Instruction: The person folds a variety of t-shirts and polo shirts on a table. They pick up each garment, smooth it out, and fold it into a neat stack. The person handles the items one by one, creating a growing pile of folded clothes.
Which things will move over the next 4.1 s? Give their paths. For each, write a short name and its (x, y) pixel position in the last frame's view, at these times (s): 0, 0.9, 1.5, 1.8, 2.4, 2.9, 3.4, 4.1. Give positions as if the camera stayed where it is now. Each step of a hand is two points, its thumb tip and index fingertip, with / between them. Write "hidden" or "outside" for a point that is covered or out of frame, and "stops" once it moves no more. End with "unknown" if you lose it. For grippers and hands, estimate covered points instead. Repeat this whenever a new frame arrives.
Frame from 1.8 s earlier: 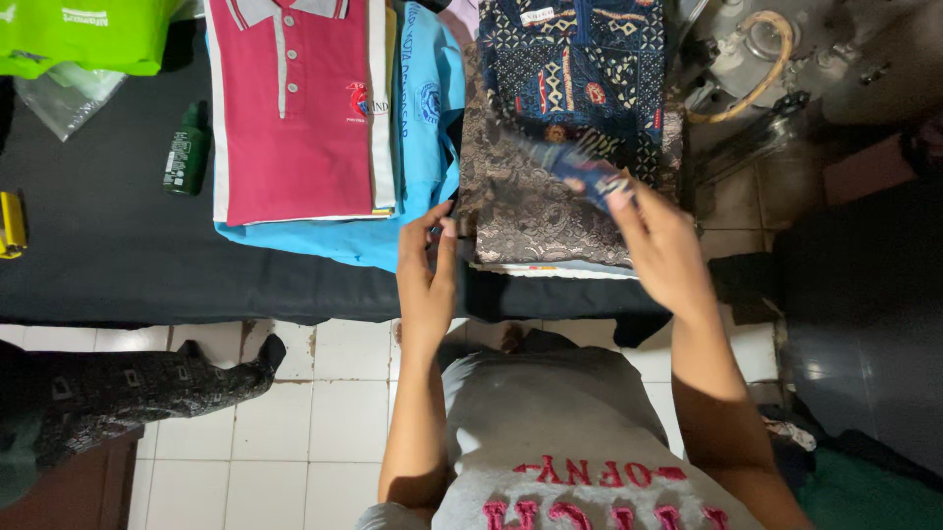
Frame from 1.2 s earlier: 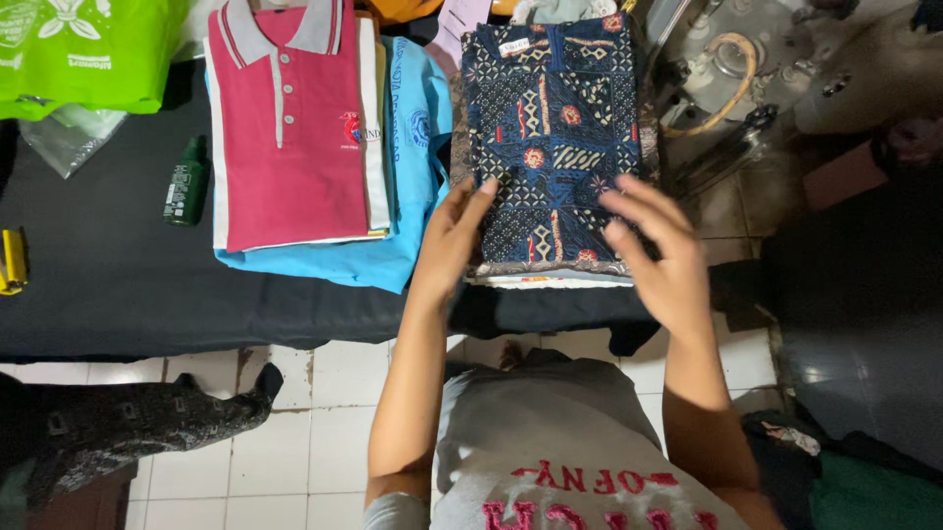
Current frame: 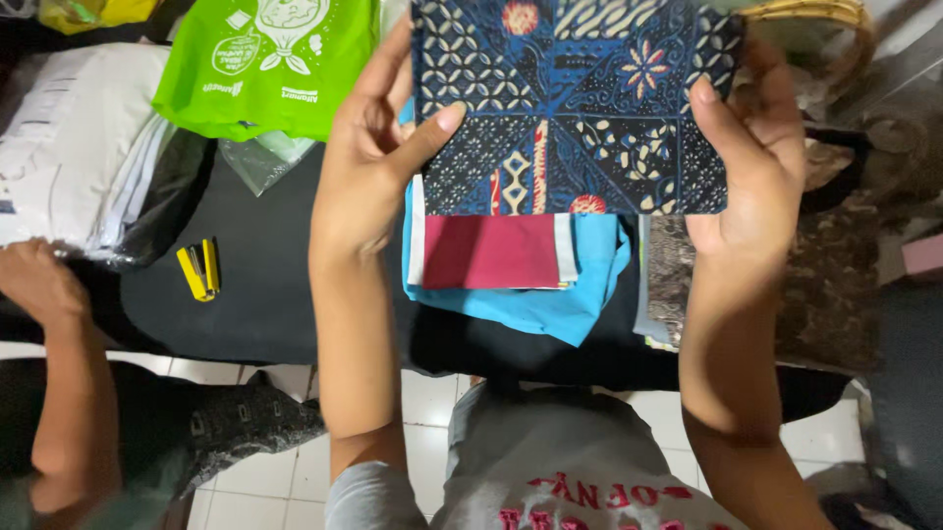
navy batik patterned shirt: (572, 66) (469, 163) (500, 143) (498, 186) stops
brown lace blouse with black collar: (818, 258) (818, 258) (818, 258) (818, 258) (818, 258) (859, 300) (852, 283) (801, 235)
left hand: (456, 127)/(419, 30) (422, 247)/(394, 201) (498, 211)/(486, 170) (504, 221)/(494, 181) (671, 347)/(665, 319) (668, 362)/(654, 366) (661, 368)/(671, 364) (645, 284)/(637, 270)
right hand: (691, 111)/(715, 55) (539, 244)/(557, 216) (506, 211)/(518, 165) (559, 250)/(588, 196) (808, 350)/(828, 313) (836, 403)/(862, 349) (880, 380)/(904, 360) (869, 272)/(868, 253)

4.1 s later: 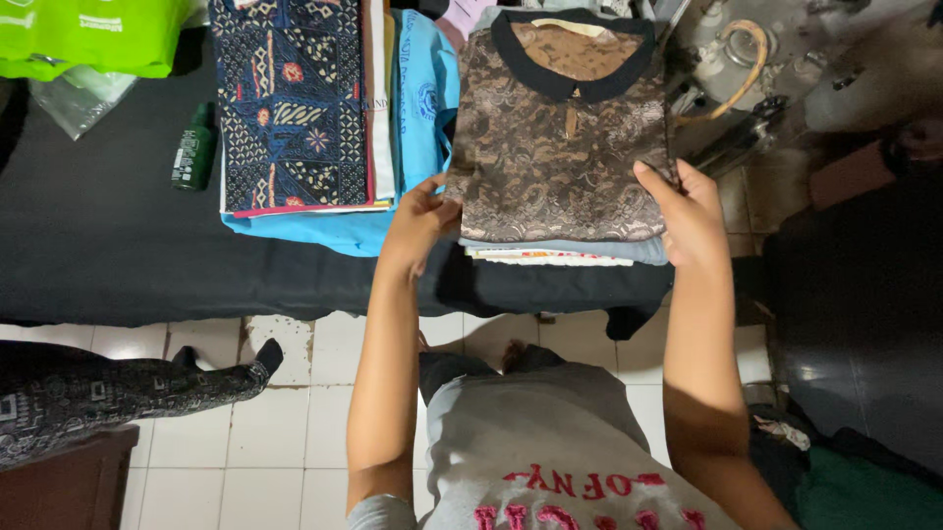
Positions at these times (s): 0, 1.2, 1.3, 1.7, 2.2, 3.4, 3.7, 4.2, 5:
brown lace blouse with black collar: (563, 130) (552, 123) (552, 119) (494, 191) outside (293, 93) (312, 100) stops
green spray bottle: (193, 149) (193, 149) (193, 149) (193, 149) (193, 149) (193, 149) (193, 149) (202, 133) (460, 185)
left hand: (457, 199)/(453, 187) (463, 169)/(444, 159) (460, 167)/(451, 153) (377, 163)/(377, 132) outside (270, 74)/(244, 21) (280, 79)/(251, 34) (205, 143)/(148, 108) (430, 175)/(447, 142)
right hand: (640, 171)/(647, 155) (625, 163)/(625, 158) (624, 162)/(624, 150) (578, 179)/(572, 150) outside (314, 66)/(339, 30) (309, 81)/(333, 37) (205, 143)/(196, 83) (446, 183)/(471, 137)

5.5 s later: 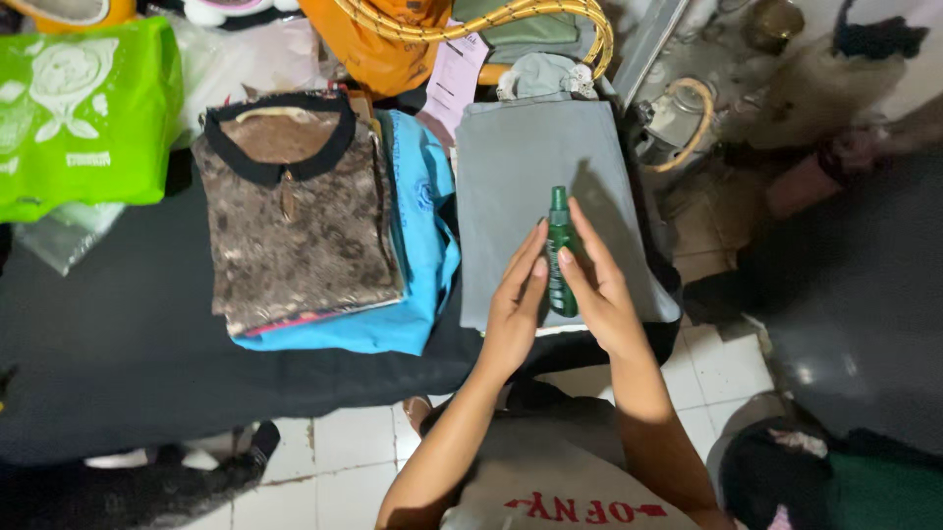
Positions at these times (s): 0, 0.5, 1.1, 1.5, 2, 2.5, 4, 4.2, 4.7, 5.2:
green spray bottle: (561, 256) (549, 262) (357, 294) (307, 211) (388, 214) (377, 147) (598, 230) (598, 291) (657, 330) (658, 341)
light gray folded garment: (553, 199) (553, 199) (553, 199) (553, 199) (553, 199) (553, 199) (553, 199) (553, 199) (553, 199) (529, 249)
left hand: (543, 264)/(547, 229) (548, 285)/(507, 233) (301, 305)/(271, 270) (247, 276)/(212, 247) (284, 264)/(247, 225) (344, 258)/(306, 216) (512, 281)/(494, 236) (500, 289)/(483, 244) (573, 374)/(591, 308) (556, 369)/(554, 314)
right hand: (561, 255)/(573, 204) (555, 249)/(557, 197) (330, 300)/(313, 259) (283, 220)/(274, 191) (359, 207)/(358, 179) (355, 150)/(356, 117) (582, 233)/(581, 203) (583, 296)/(581, 267) (633, 317)/(650, 279) (652, 314)/(645, 308)

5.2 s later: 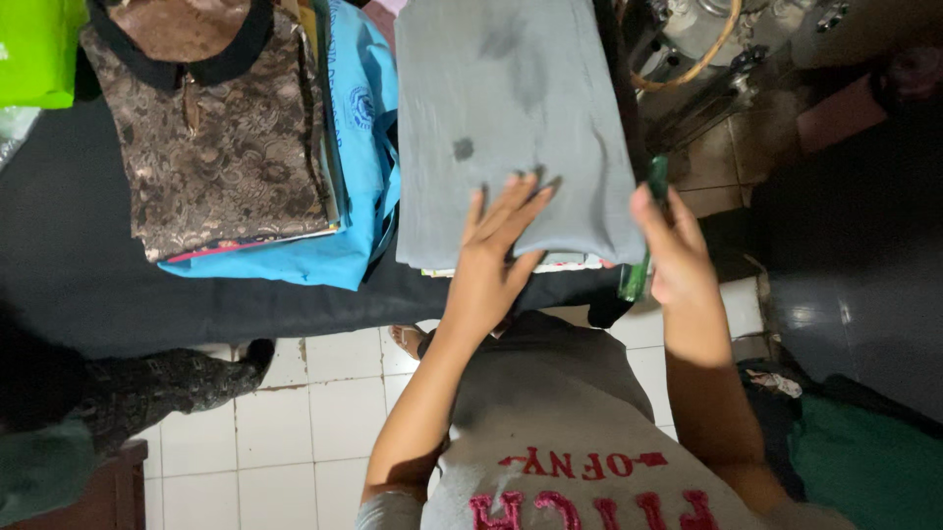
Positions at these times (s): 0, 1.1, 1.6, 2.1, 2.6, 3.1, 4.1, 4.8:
green spray bottle: (644, 236) (671, 142) outside (386, 104) (403, 110) (471, 101) (631, 119) (675, 215)
light gray folded garment: (513, 125) (511, 96) outside (195, 6) (199, 24) (168, 51) stops
dark gray V-neck t-shirt: hidden hidden (564, 84) (564, 84) (564, 84) (564, 84) (564, 84) (548, 105)
left hand: (537, 253)/(538, 188) (409, 167)/(406, 145) outside (171, 122)/(148, 89) (191, 154)/(143, 117) (334, 106)/(304, 52) (554, 116)/(533, 74) (492, 202)/(475, 192)
right hand: (641, 199)/(633, 197) (631, 161)/(624, 80) outside (355, 102)/(360, 50) (370, 120)/(382, 82) (445, 84)/(487, 25) (614, 124)/(626, 83) (628, 219)/(656, 178)

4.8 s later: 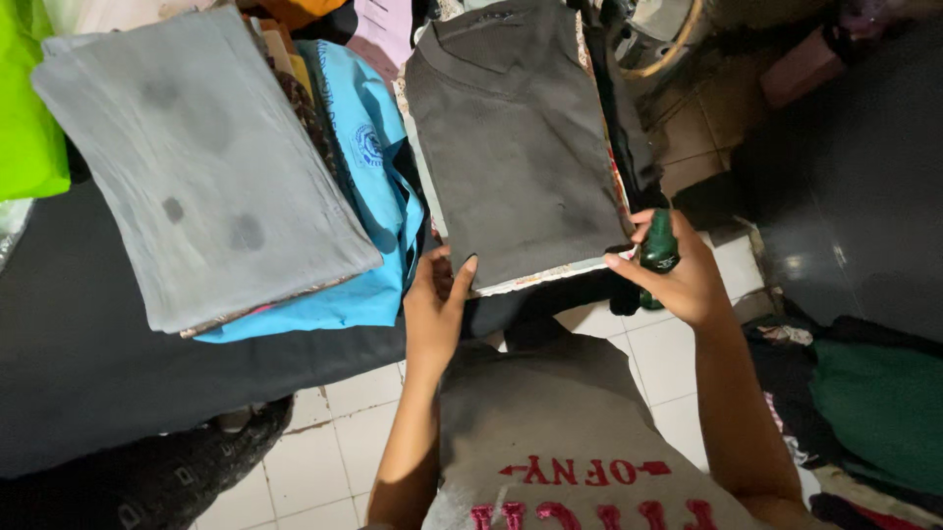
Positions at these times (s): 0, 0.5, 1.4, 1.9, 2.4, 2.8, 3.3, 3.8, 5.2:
green spray bottle: (657, 255) (627, 247) (556, 192) (603, 255) (471, 156) (486, 125) (577, 230) (543, 231) (537, 189)
dark gray V-neck t-shirt: (516, 147) (483, 138) (457, 132) (447, 146) (385, 137) (384, 141) (441, 153) (416, 105) (412, 136)
pale green lace-trimmed garment: outside outside outside outside outside outside (469, 84) (441, 178) (472, 173)
left hand: (470, 264)/(452, 252) (415, 261)/(403, 237) (395, 252)/(361, 218) (527, 236)/(526, 189) (310, 211)/(337, 178) (314, 228)/(340, 195) (517, 270)/(486, 205) (392, 204)/(404, 192) (451, 217)/(437, 189)
right hand: (611, 263)/(633, 218) (593, 219)/(605, 190) (517, 208)/(536, 139) (562, 241)/(588, 179) (450, 158)/(460, 120) (469, 131)/(480, 96) (547, 236)/(564, 190) (517, 233)/(534, 188) (509, 192)/(530, 144)

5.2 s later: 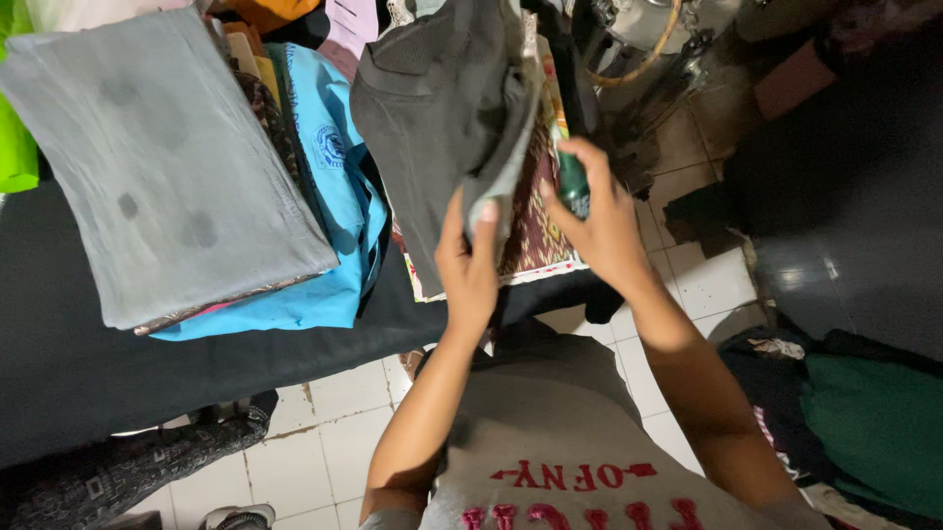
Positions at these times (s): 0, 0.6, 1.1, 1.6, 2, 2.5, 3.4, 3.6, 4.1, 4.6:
green spray bottle: (573, 185) (624, 248) (658, 232) (662, 258) (472, 240) (82, 346) (67, 326) stops
dark gray V-neck t-shirt: (439, 132) (486, 138) (493, 150) (496, 156) (467, 167) stops
pale green lace-trimmed garment: (505, 169) (565, 273) stops
left hand: (486, 213)/(467, 186) (479, 266)/(485, 257) (460, 294)/(488, 297) (447, 302)/(465, 318) (391, 327)/(411, 313) (91, 436)/(4, 424) (296, 359)/(254, 306) (415, 342)/(391, 287) (422, 327)/(423, 292) (391, 276)/(415, 265)
right hand: (545, 189)/(569, 140) (610, 207)/(611, 198) (611, 216)/(617, 213) (616, 245)/(619, 232) (437, 271)/(436, 184) (33, 367)/(13, 263) (416, 264)/(426, 209) (531, 277)/(535, 219) (569, 279)/(551, 257) (593, 207)/(575, 211)

